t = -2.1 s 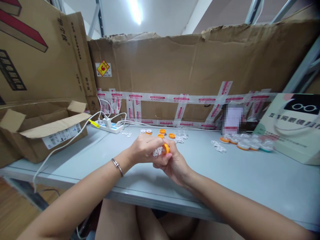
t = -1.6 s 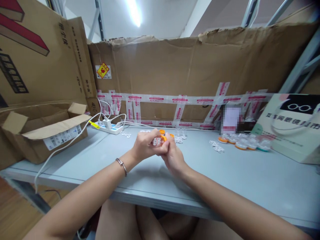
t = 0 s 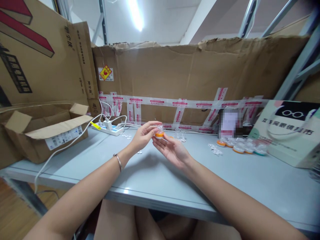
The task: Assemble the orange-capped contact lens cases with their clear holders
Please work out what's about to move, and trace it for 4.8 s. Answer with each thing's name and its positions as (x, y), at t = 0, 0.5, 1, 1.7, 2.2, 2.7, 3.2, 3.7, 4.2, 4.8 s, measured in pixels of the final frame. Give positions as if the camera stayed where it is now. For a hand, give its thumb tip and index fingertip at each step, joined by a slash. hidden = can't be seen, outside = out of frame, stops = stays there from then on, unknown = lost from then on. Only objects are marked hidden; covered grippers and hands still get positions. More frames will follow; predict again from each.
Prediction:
clear domed case with orange base: (159, 132) (164, 136) hidden hidden (230, 146) stops
small white gear: hidden hidden hidden hidden hidden (166, 156) (168, 163) (168, 163) (168, 163) hidden
round white holder disc: (143, 133) (143, 133) (143, 133) (143, 133) (143, 133) (143, 133) (143, 133) (144, 132) (171, 158) (176, 162)
left hand: (159, 129)/(161, 124) (154, 127)/(158, 124) (159, 131)/(162, 134) (138, 116)/(140, 118) (128, 138)/(128, 139) (168, 155)/(166, 155) (153, 134)/(152, 137) (144, 133)/(143, 130) (171, 163)/(174, 156) (175, 166)/(176, 161)

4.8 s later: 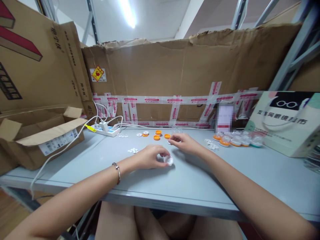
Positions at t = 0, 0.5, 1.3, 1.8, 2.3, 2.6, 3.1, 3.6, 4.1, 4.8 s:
round white holder disc: (169, 161) (164, 159) (161, 157) (160, 157) (160, 157) (159, 157) (162, 156) (159, 155) stops
left hand: (168, 165)/(170, 160) (159, 157)/(160, 147) (116, 151)/(116, 150) (114, 149)/(113, 149) (138, 146)/(138, 143) (158, 153)/(162, 152) (159, 155)/(162, 156) (158, 153)/(160, 154) (158, 157)/(159, 155) (157, 156)/(160, 156)
right hand: (168, 141)/(169, 145) (165, 150)/(166, 151) (161, 162)/(160, 156) (160, 162)/(160, 156) (161, 162)/(160, 156) (159, 161)/(163, 157) (160, 161)/(164, 157) (160, 161)/(159, 155) (160, 159)/(160, 151) (160, 157)/(160, 154)

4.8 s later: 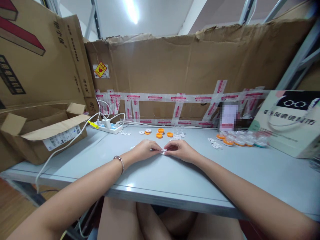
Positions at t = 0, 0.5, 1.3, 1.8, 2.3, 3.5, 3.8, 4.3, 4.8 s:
left hand: (161, 153)/(164, 153) (160, 153)/(163, 155) (138, 147)/(140, 147) (140, 145)/(142, 147) (160, 151)/(160, 151) (152, 147)/(155, 148) (139, 149)/(141, 148) (153, 144)/(154, 144) (157, 148)/(158, 145)
right hand: (164, 154)/(164, 151) (164, 154)/(164, 155) (163, 153)/(164, 152) (162, 154)/(163, 152) (161, 155)/(161, 151) (161, 154)/(162, 149) (160, 153)/(162, 149) (162, 146)/(161, 144) (162, 148)/(160, 148)

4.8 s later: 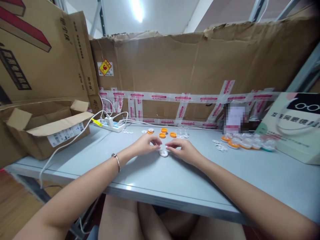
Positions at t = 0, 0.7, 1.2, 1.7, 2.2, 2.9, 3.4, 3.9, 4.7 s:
left hand: (161, 147)/(162, 144) (165, 157)/(165, 152) (164, 157)/(164, 152) (164, 158)/(163, 153) (164, 158)/(163, 154) (165, 154)/(163, 152) (162, 153)/(160, 154) (162, 154)/(161, 155) (163, 157)/(163, 153)
right hand: (167, 148)/(164, 148) (166, 154)/(162, 153) (168, 157)/(164, 154) (168, 158)/(166, 160) (167, 157)/(167, 161) (166, 156)/(166, 156) (165, 157)/(165, 158) (167, 158)/(166, 158) (167, 157)/(166, 153)

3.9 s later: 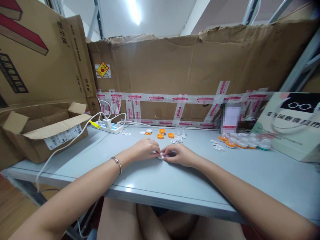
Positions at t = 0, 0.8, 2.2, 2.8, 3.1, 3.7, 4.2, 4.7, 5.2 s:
round white holder disc: (161, 156) (162, 155) (165, 144) (175, 142) (173, 145) (173, 145) (174, 145) (174, 146) (174, 148)
orange cap: (161, 136) (161, 136) (160, 135) (161, 136) (168, 140) (170, 143) (172, 143) (172, 144) (171, 147)
left hand: (159, 155)/(159, 156) (160, 158)/(161, 154) (161, 138)/(162, 136) (162, 136)/(161, 137) (167, 141)/(172, 134) (170, 143)/(173, 139) (171, 147)/(174, 142) (172, 149)/(175, 143) (171, 151)/(171, 147)
right hand: (164, 159)/(163, 159) (164, 158)/(163, 153) (167, 148)/(163, 139) (176, 145)/(173, 137) (173, 148)/(171, 140) (172, 149)/(172, 144) (172, 150)/(173, 144) (173, 151)/(174, 142) (171, 154)/(173, 147)

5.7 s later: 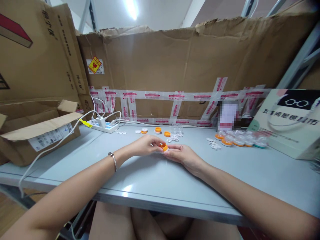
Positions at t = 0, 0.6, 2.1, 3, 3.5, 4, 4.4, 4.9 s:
orange cap: (165, 148) (165, 147) (164, 140) (161, 143) (163, 146) (164, 148) (165, 149) (165, 146)
left hand: (163, 149)/(166, 147) (165, 150)/(167, 146) (165, 142)/(164, 139) (160, 147)/(163, 142) (161, 151)/(166, 145) (160, 151)/(169, 147) (162, 152)/(167, 152) (164, 149)/(168, 143)

